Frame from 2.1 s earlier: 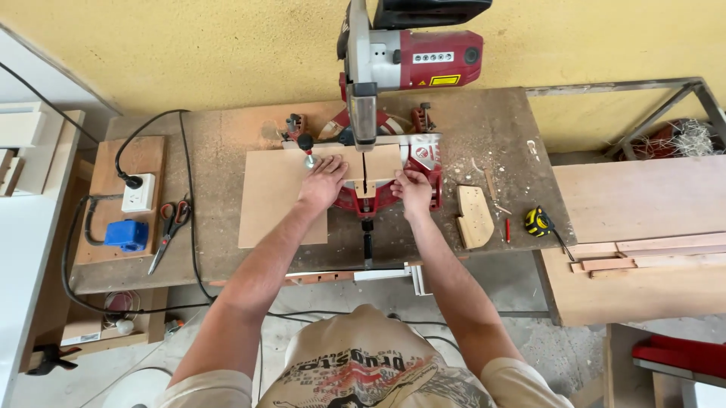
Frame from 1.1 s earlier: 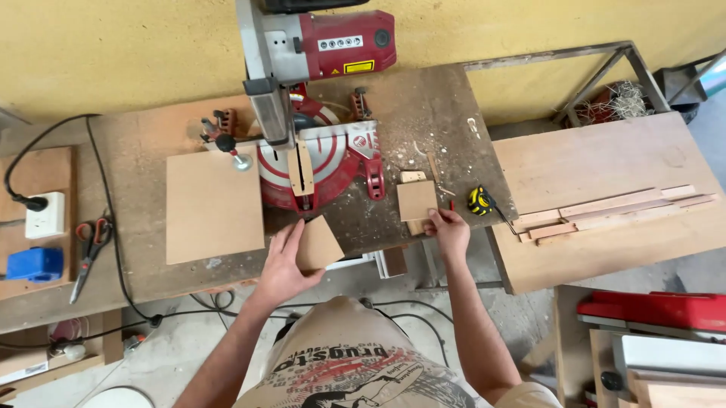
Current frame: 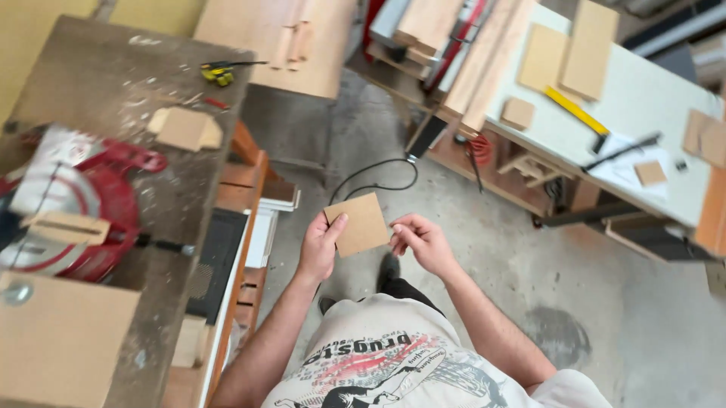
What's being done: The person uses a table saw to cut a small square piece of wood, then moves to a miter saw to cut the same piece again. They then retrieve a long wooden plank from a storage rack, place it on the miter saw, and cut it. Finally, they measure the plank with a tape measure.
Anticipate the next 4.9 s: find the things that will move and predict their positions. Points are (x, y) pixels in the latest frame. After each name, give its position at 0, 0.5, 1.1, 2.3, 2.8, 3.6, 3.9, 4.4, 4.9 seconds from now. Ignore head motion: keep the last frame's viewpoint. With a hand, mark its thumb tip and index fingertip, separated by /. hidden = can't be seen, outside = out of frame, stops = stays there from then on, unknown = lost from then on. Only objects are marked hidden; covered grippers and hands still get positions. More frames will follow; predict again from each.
small square MDF piece: (356, 224) (523, 239) (555, 177) (517, 107) (516, 109) (520, 103) (519, 105) (522, 103) (557, 75)
stack of small MDF squares: (517, 112) (517, 112) (517, 112) (517, 112) (517, 112) (520, 104) (519, 106) (522, 104) (563, 78)
left hand: (344, 217)/(346, 208) (516, 220)/(512, 210) (545, 169)/(539, 155) (501, 113)/(510, 104) (500, 111)/(508, 106) (515, 108)/(507, 98) (515, 111)/(506, 103) (514, 109)/(506, 107) (557, 85)/(538, 83)
right hand: (394, 230)/(389, 226) (550, 240)/(551, 231) (574, 188)/(569, 184) (522, 128)/(529, 110) (521, 129)/(526, 114) (532, 120)/(529, 91) (534, 120)/(530, 93) (529, 107)/(535, 114) (566, 81)/(582, 80)

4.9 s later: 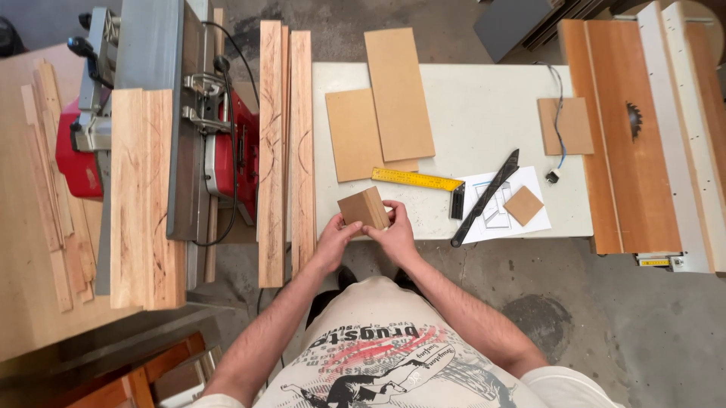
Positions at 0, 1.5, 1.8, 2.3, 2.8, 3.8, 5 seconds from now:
stack of small MDF squares: (364, 211) (519, 236) (512, 231) (462, 326) outside outside outside
left hand: (362, 223)/(349, 210) (558, 235)/(510, 202) (563, 241)/(494, 198) (508, 338)/(421, 315) outside outside outside
right hand: (362, 230)/(384, 206) (534, 272)/(534, 202) (550, 244)/(507, 207) (475, 330)/(430, 304) outside outside outside

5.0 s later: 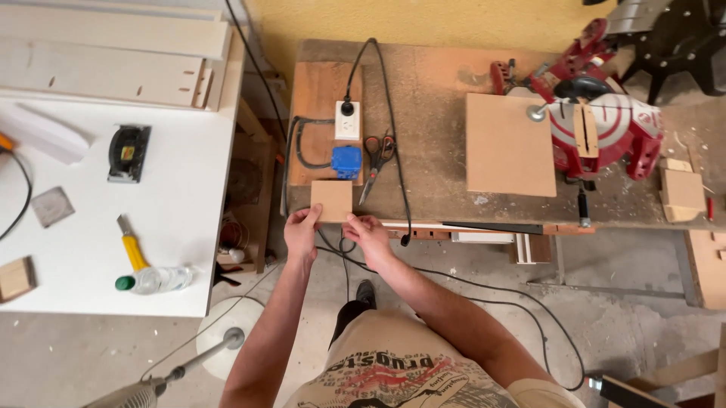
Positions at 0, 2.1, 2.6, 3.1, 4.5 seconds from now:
left hand: (321, 203)/(312, 212) outside outside outside outside

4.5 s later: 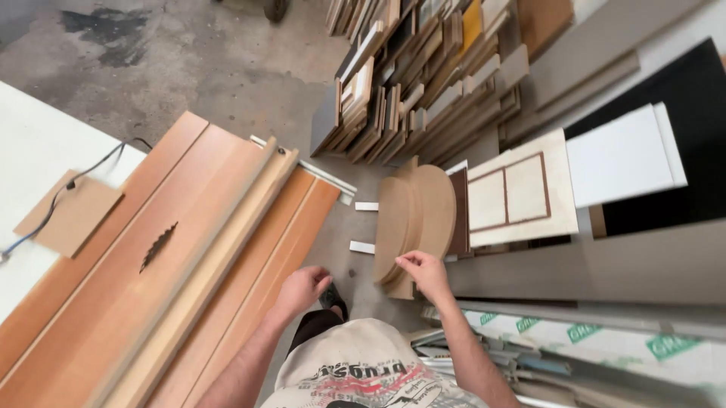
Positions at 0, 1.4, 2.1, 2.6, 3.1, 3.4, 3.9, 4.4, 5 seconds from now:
left hand: (328, 279)/(326, 277) (331, 178)/(322, 187) outside outside outside outside outside outside outside
right hand: (400, 261)/(400, 261) (347, 39)/(350, 46) outside outside outside outside outside outside outside

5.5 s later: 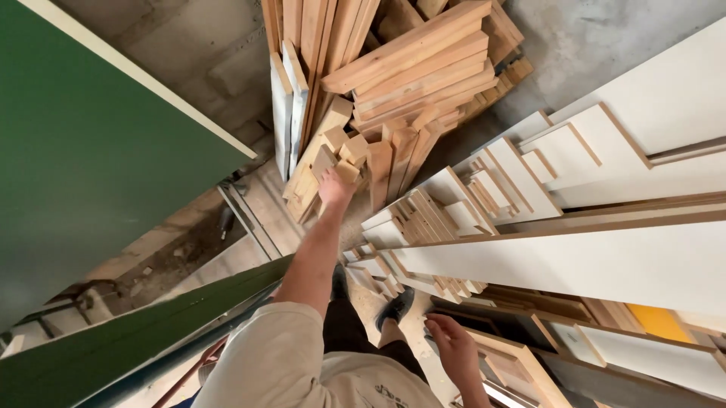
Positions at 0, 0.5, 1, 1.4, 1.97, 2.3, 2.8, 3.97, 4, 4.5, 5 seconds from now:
long pale wooden beam: (345, 176) (336, 223) (331, 252) (334, 273) (404, 382) outside outside outside outside outside outside
left hand: (359, 185)/(332, 172) (360, 244)/(329, 234) (354, 297)/(329, 287) (351, 349)/(325, 331) outside outside outside outside outside outside outside
right hand: (429, 323)/(426, 319) (441, 331)/(436, 324) (459, 368)/(452, 356) outside outside outside outside outside outside outside outside

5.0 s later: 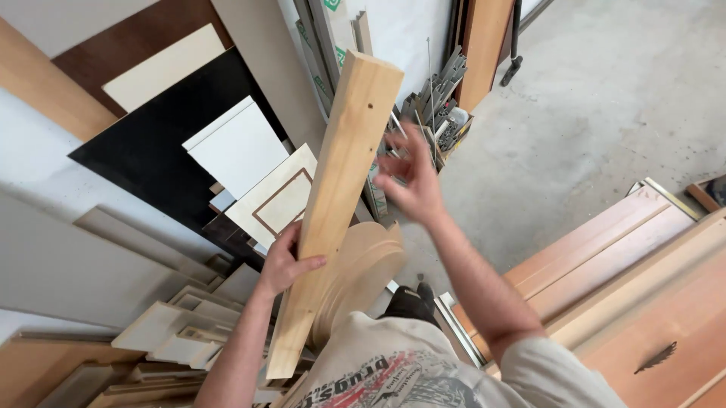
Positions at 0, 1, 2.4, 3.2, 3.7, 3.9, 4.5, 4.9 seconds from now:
long pale wooden beam: (329, 215) (442, 24) (662, 35) outside outside outside outside outside
left hand: (328, 260)/(315, 220) (445, 47)/(428, 33) (616, 36)/(597, 66) outside outside outside outside outside
right hand: (368, 183)/(391, 137) (500, 84)/(498, 78) outside outside outside outside outside outside

